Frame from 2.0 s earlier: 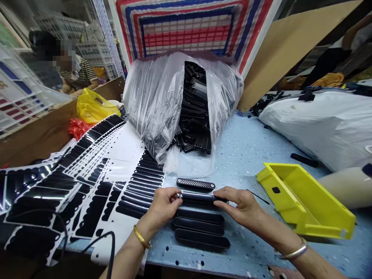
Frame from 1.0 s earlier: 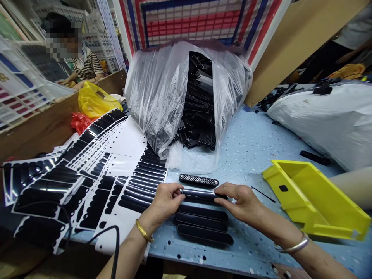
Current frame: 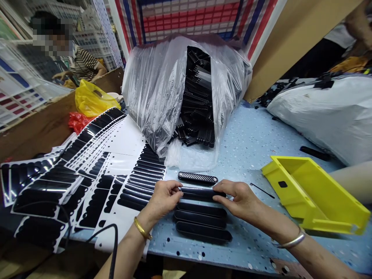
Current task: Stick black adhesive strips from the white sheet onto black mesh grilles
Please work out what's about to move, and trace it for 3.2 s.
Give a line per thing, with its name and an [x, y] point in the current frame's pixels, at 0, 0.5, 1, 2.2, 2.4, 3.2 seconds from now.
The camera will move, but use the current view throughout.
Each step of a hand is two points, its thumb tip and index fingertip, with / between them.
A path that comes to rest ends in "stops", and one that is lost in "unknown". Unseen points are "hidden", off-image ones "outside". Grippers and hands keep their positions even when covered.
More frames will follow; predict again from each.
left hand: [182, 193]/[185, 188] [181, 191]/[185, 189] [184, 186]/[184, 189] [187, 188]/[184, 192] stops
right hand: [215, 195]/[211, 195] [215, 195]/[212, 196] [215, 195]/[212, 197] [214, 198]/[209, 194] [214, 198]/[209, 195] [224, 198]/[220, 191]

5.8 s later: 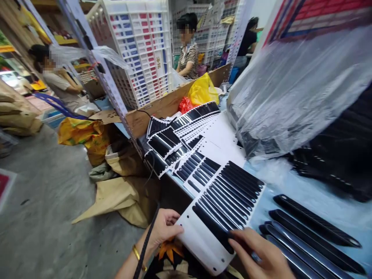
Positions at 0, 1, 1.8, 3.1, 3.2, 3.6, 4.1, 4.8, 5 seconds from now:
black mesh grille: [314, 242] [314, 242] [314, 242] [314, 242] [314, 242] [314, 242] [314, 242] [314, 242] [320, 257]
black adhesive strip: [314, 240] [314, 240] [314, 240] [314, 240] [314, 240] [314, 240] [314, 240] [314, 240] [320, 256]
black adhesive strip: hidden [209, 219] [224, 221] outside outside outside [370, 274] [345, 237] [338, 247]
white sheet of black strips: [221, 215] [218, 215] [233, 217] [216, 181] stops
left hand: [183, 230]/[183, 225] [200, 209]/[200, 210] [222, 217]/[220, 219] [354, 265]/[323, 237] [358, 267]/[329, 236] [340, 264]/[313, 243] [359, 254]/[333, 237] [309, 228]/[305, 235] [298, 228]/[287, 235]
right hand: [235, 242]/[229, 236] [216, 225]/[212, 222] [223, 214]/[217, 216] outside outside outside outside outside/[367, 268] outside/[358, 277]

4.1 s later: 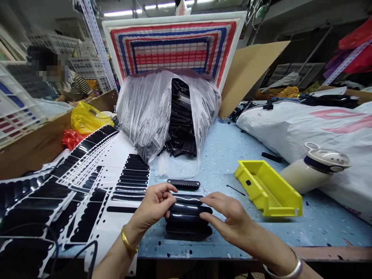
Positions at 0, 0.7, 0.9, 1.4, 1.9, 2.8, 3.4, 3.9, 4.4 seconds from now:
black mesh grille: [184, 184] [184, 184] [184, 184] [182, 184] [183, 193] stops
black adhesive strip: [187, 206] [188, 185] [188, 193] [186, 177] [183, 190] stops
left hand: [180, 199]/[177, 194] [175, 194]/[178, 199] [173, 199]/[172, 208] [168, 187]/[172, 181] [168, 195]/[172, 189] [169, 193]/[172, 189] [172, 185]/[170, 190] stops
right hand: [203, 209]/[198, 204] [201, 193]/[198, 195] [199, 201]/[196, 204] [198, 180]/[194, 179] [197, 190]/[194, 193] [195, 191]/[195, 196] [196, 192]/[196, 199] [195, 192]/[194, 197] [195, 194]/[192, 194]

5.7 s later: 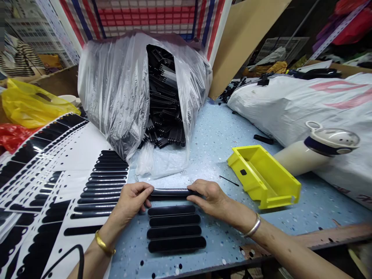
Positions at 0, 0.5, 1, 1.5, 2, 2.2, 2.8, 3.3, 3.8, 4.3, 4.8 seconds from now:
thin black pick tool: [229, 181] [226, 181] [224, 181] [201, 190] [192, 190] [191, 190] [189, 190] [192, 191] [219, 168] stops
left hand: [155, 187]/[155, 192] [152, 188]/[152, 190] [181, 200]/[182, 197] [182, 199]/[183, 198] [183, 200]/[182, 200] [183, 199]/[182, 200] [182, 200]/[185, 200] [184, 199]/[185, 202] [185, 199]/[187, 199] [185, 198]/[185, 200] [152, 182]/[153, 183]
right hand: [189, 196]/[186, 190] [212, 181]/[206, 178] [234, 185]/[228, 188] [206, 190]/[203, 196] [202, 188]/[202, 200] [203, 190]/[202, 201] [191, 188]/[194, 190] [193, 191]/[196, 194] [224, 174]/[220, 174] [185, 193]/[191, 197] [186, 192]/[192, 197]

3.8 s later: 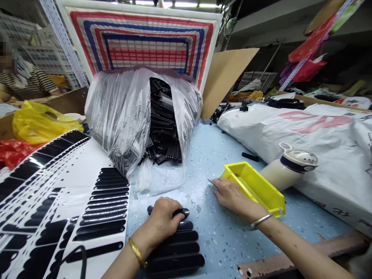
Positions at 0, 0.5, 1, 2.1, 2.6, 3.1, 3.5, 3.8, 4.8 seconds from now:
left hand: [182, 216]/[184, 216] [182, 215]/[183, 218] [152, 199]/[152, 200] [155, 205]/[155, 211] [155, 206]/[155, 212] stops
right hand: [218, 190]/[214, 190] [183, 210]/[189, 214] [184, 208]/[189, 214] [184, 203]/[189, 206] [184, 202]/[189, 206] [185, 201]/[190, 206] [185, 200]/[190, 205] [184, 200]/[190, 204] [166, 205]/[181, 206]

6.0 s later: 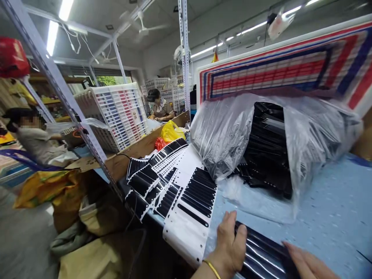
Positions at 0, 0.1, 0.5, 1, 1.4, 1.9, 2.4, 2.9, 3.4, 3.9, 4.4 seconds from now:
black mesh grille: [262, 237] [260, 236] [265, 245] [270, 249] [267, 248] [268, 250] [268, 256] outside [270, 278] stops
black mesh grille: [262, 247] [262, 247] [270, 263] [276, 264] [272, 260] [273, 260] [272, 262] [276, 275] [267, 248] [266, 251] [266, 251]
black mesh grille: [262, 257] [263, 258] [269, 274] [274, 276] [272, 272] [271, 273] [271, 276] [274, 273] [267, 240] [273, 250] [261, 234]
black mesh grille: [259, 267] [262, 269] outside outside outside outside outside [272, 270] [265, 232] [263, 230] [262, 228]
black mesh grille: [253, 274] outside outside outside outside outside outside [273, 261] [266, 218] [263, 219] [263, 219]
black adhesive strip: [262, 246] [262, 246] [270, 262] [276, 263] [272, 258] [274, 258] [273, 260] hidden hidden hidden hidden
black adhesive strip: [262, 236] [260, 236] [265, 245] [271, 248] [268, 246] [270, 248] [270, 253] hidden hidden hidden hidden
left hand: [243, 227]/[234, 213] [246, 231]/[236, 216] [243, 225]/[240, 217] [247, 228]/[240, 214] [253, 243]/[239, 216] outside/[243, 228] [235, 274]/[245, 232] [245, 249]/[236, 226] [249, 210]/[237, 225] [242, 209]/[228, 218] [239, 228]/[233, 235]

